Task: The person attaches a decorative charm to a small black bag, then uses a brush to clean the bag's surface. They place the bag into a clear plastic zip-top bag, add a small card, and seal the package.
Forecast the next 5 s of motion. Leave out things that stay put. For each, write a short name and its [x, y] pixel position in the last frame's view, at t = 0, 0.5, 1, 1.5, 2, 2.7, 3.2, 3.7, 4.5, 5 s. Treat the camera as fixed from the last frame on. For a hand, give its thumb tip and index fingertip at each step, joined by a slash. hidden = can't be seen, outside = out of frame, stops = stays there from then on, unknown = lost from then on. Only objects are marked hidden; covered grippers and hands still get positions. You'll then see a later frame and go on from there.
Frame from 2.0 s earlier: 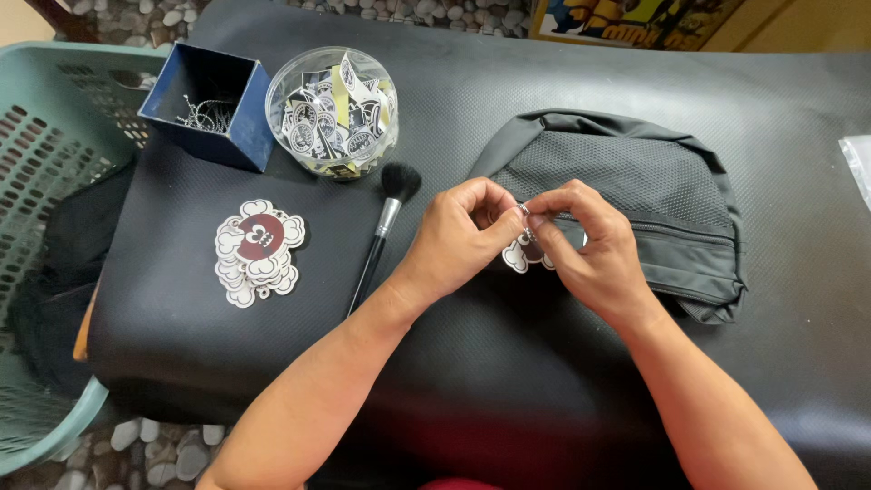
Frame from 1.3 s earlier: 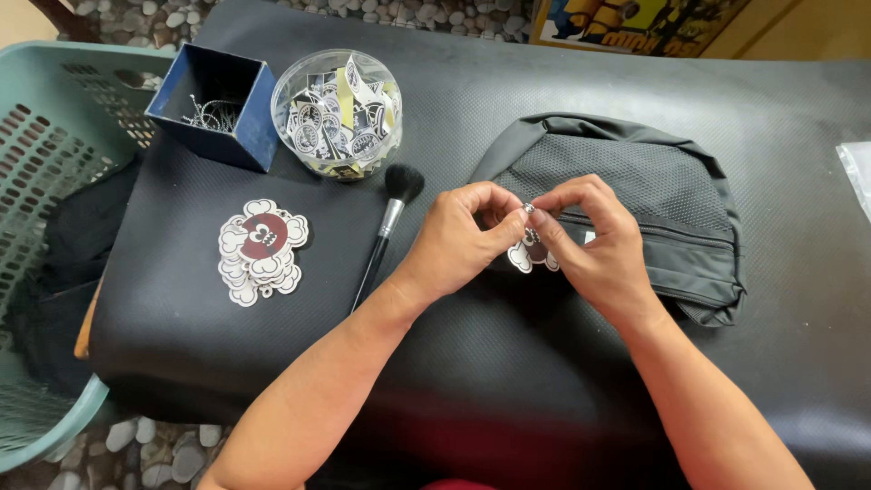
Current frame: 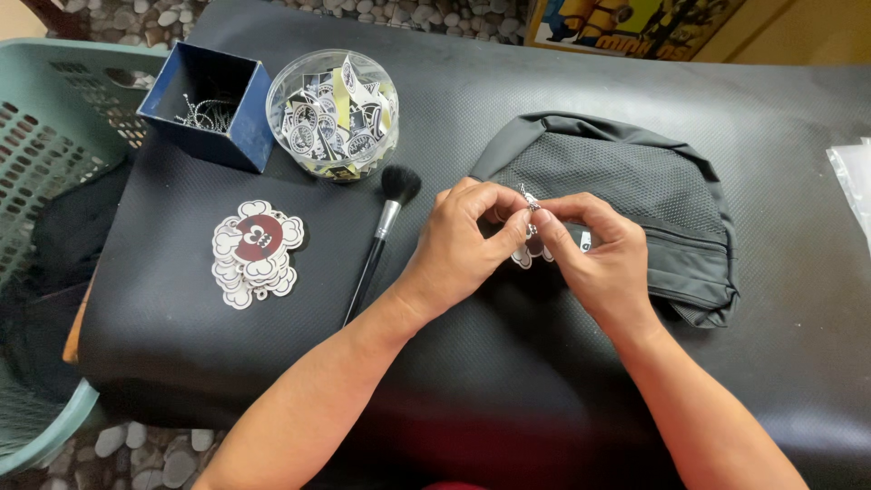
left hand: [531, 216]/[525, 215] [533, 218]/[526, 213] [529, 214]/[526, 207] [527, 209]/[526, 203] [530, 205]/[532, 202] stops
right hand: [537, 214]/[535, 208] [544, 208]/[542, 207] [543, 205]/[540, 208] [540, 204]/[539, 208] [540, 205]/[548, 211] [540, 206]/[569, 213] [544, 201]/[579, 216] [538, 204]/[570, 222] [537, 206]/[540, 208] [534, 208]/[541, 204]

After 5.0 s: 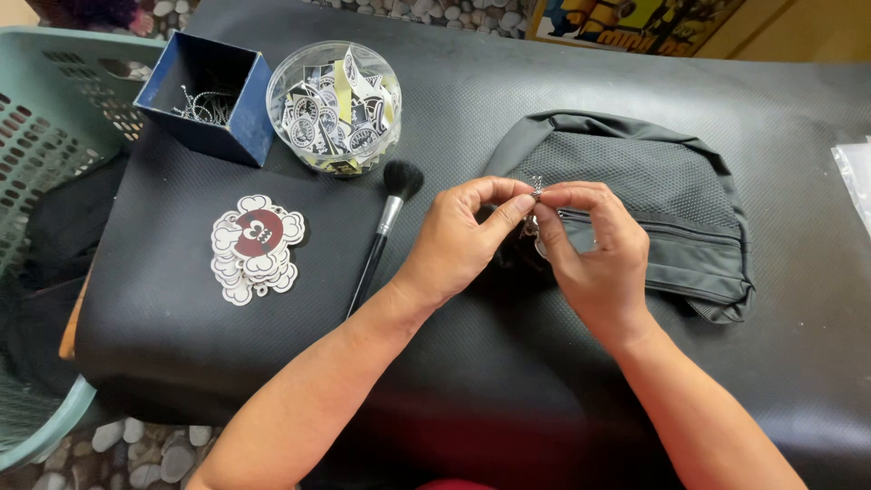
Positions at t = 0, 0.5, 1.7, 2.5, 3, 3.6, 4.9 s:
skull-and-crossbones charm on ball chain: [536, 234] [542, 240] [545, 250] [547, 244] stops
left hand: [531, 196]/[535, 193] [538, 205]/[542, 197] [544, 225]/[538, 217] [541, 213]/[531, 212] [546, 212]/[537, 209] [547, 203]/[541, 195] [543, 205]/[542, 202]
right hand: [539, 203]/[546, 200] [550, 206]/[554, 205] [555, 211]/[557, 209] [554, 208]/[559, 210] [557, 209]/[561, 209] [568, 203]/[556, 195] [547, 204]/[548, 193]

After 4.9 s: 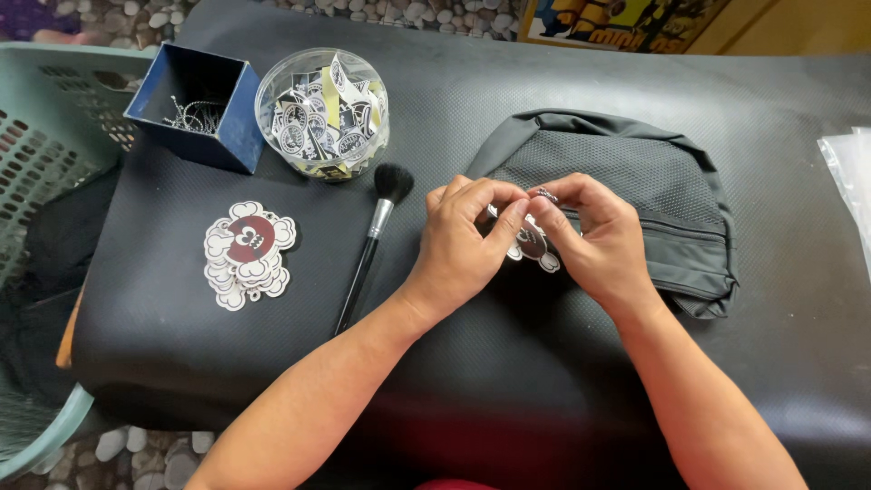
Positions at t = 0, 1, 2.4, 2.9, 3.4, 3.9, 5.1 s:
skull-and-crossbones charm on ball chain: [531, 240] [527, 242] [544, 201] [515, 200] stops
small black zippered bag: [619, 201] [619, 201] [619, 201] [619, 201] [619, 201] [619, 201] [592, 200]
black makeup brush: [372, 238] [372, 238] [372, 238] [372, 238] [397, 197] [530, 236] [673, 141]
left hand: [527, 205]/[527, 201] [527, 204]/[524, 203] [499, 198]/[499, 171] [441, 185]/[432, 169] [390, 218]/[378, 176] [505, 178]/[471, 154] [493, 133]/[489, 138]
right hand: [533, 203]/[533, 193] [526, 206]/[534, 192] [569, 180]/[570, 168] [561, 179]/[569, 141] [545, 198]/[547, 161] [489, 266]/[479, 243] [646, 135]/[650, 126]

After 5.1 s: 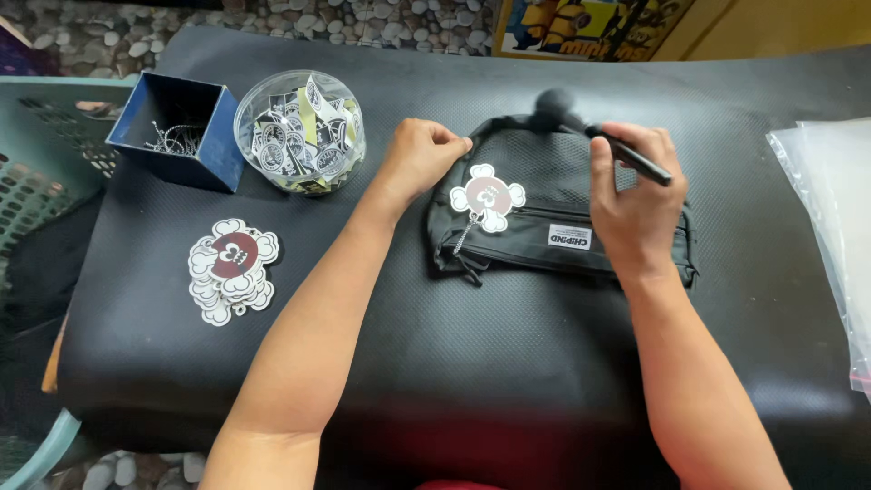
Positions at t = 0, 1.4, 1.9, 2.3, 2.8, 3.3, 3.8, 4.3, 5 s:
black makeup brush: [603, 136] [584, 156] [730, 121] [728, 120] [712, 122] [816, 115] [724, 121] [811, 113] [775, 132]
left hand: [467, 142]/[463, 147] [471, 144]/[462, 159] [490, 148]/[472, 128] [537, 125]/[533, 121] [539, 108]/[527, 121] [554, 142]/[558, 124] [560, 111]/[545, 122] [559, 111]/[548, 124] [611, 157]/[600, 143]
right hand: [602, 136]/[605, 127] [594, 152]/[589, 149] [720, 105]/[715, 118] [683, 111]/[683, 116] [672, 114]/[676, 119] [786, 99]/[776, 114] [676, 112]/[682, 123] [775, 98]/[770, 111] [736, 126]/[734, 142]

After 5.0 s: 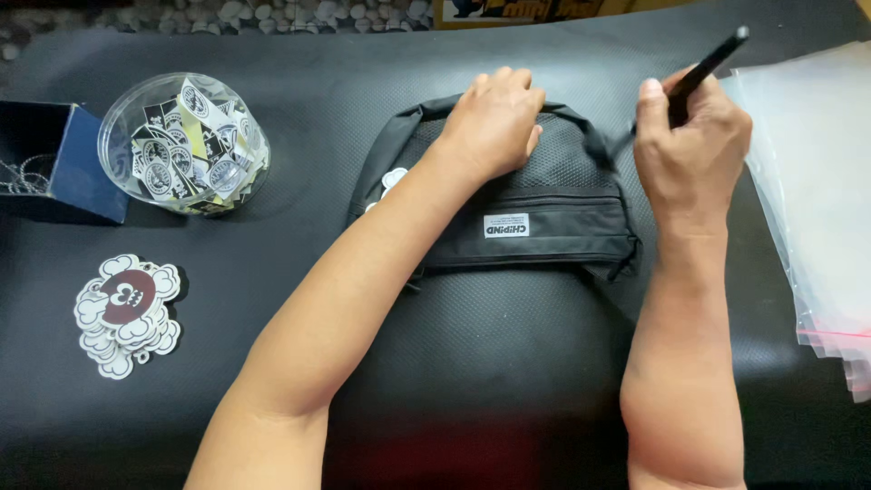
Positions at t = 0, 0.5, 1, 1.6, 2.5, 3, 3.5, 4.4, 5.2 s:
skull-and-crossbones charm on ball chain: [391, 182] [391, 182] [391, 182] [391, 182] [391, 182] [397, 203] [376, 164] [405, 199] [405, 199]
small black zippered bag: [504, 191] [500, 188] [499, 187] [490, 184] stops
black makeup brush: [672, 95] [669, 83] [560, 115] [506, 123] [611, 115] [566, 127] [477, 170] [541, 119] [477, 177]
left hand: [539, 129]/[526, 116] [490, 136]/[484, 139] [469, 140]/[465, 125] [409, 157]/[369, 132] [400, 220]/[352, 190] [420, 235]/[376, 214] [359, 190]/[348, 220] [359, 203]/[336, 200] [367, 202]/[343, 202]
right hand: [654, 84]/[655, 102] [660, 57]/[670, 80] [544, 108]/[553, 109] [498, 126]/[503, 105] [599, 99]/[602, 100] [551, 111]/[559, 122] [461, 167]/[463, 160] [534, 111]/[541, 106] [465, 177]/[460, 172]

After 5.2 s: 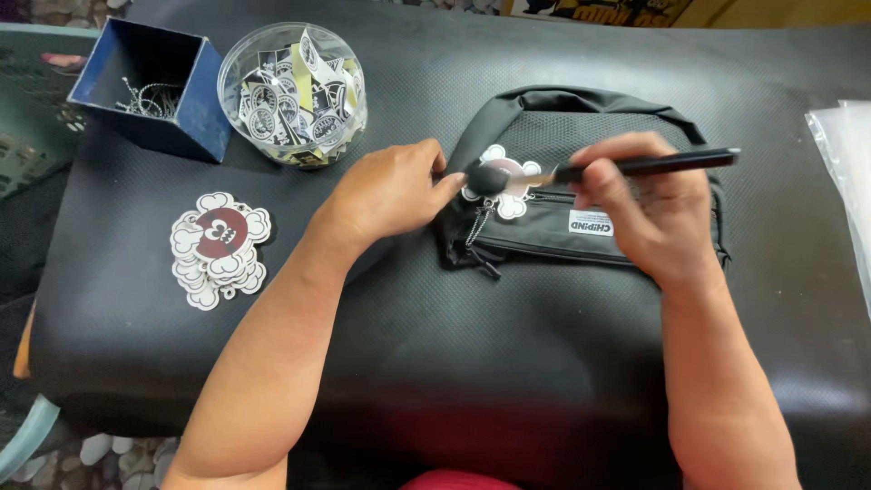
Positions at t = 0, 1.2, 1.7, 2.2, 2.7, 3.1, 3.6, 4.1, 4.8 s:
skull-and-crossbones charm on ball chain: [501, 181] [501, 181] [501, 181] [501, 181] [501, 181] [501, 181] [501, 181] [508, 179] [543, 150]
small black zippered bag: [582, 182] [585, 184] [583, 185] [582, 184] [584, 184] [586, 185] [594, 184] [607, 176] [658, 86]
black makeup brush: [602, 169] [690, 222] [634, 157] [692, 153] [643, 254] [830, 225] [787, 226] [834, 215] outside
left hand: [462, 180]/[433, 176] [458, 197]/[431, 172] [461, 196]/[430, 175] [461, 195]/[431, 175] [462, 197]/[430, 175] [462, 196]/[430, 168] [501, 280]/[497, 189] [525, 270]/[507, 184] [524, 191]/[514, 177]
right hand: [590, 167]/[582, 161] [659, 217]/[658, 223] [592, 147]/[587, 136] [672, 159]/[677, 139] [632, 257]/[621, 246] [784, 225]/[782, 215] [703, 235]/[738, 233] [775, 234]/[818, 217] [829, 88]/outside

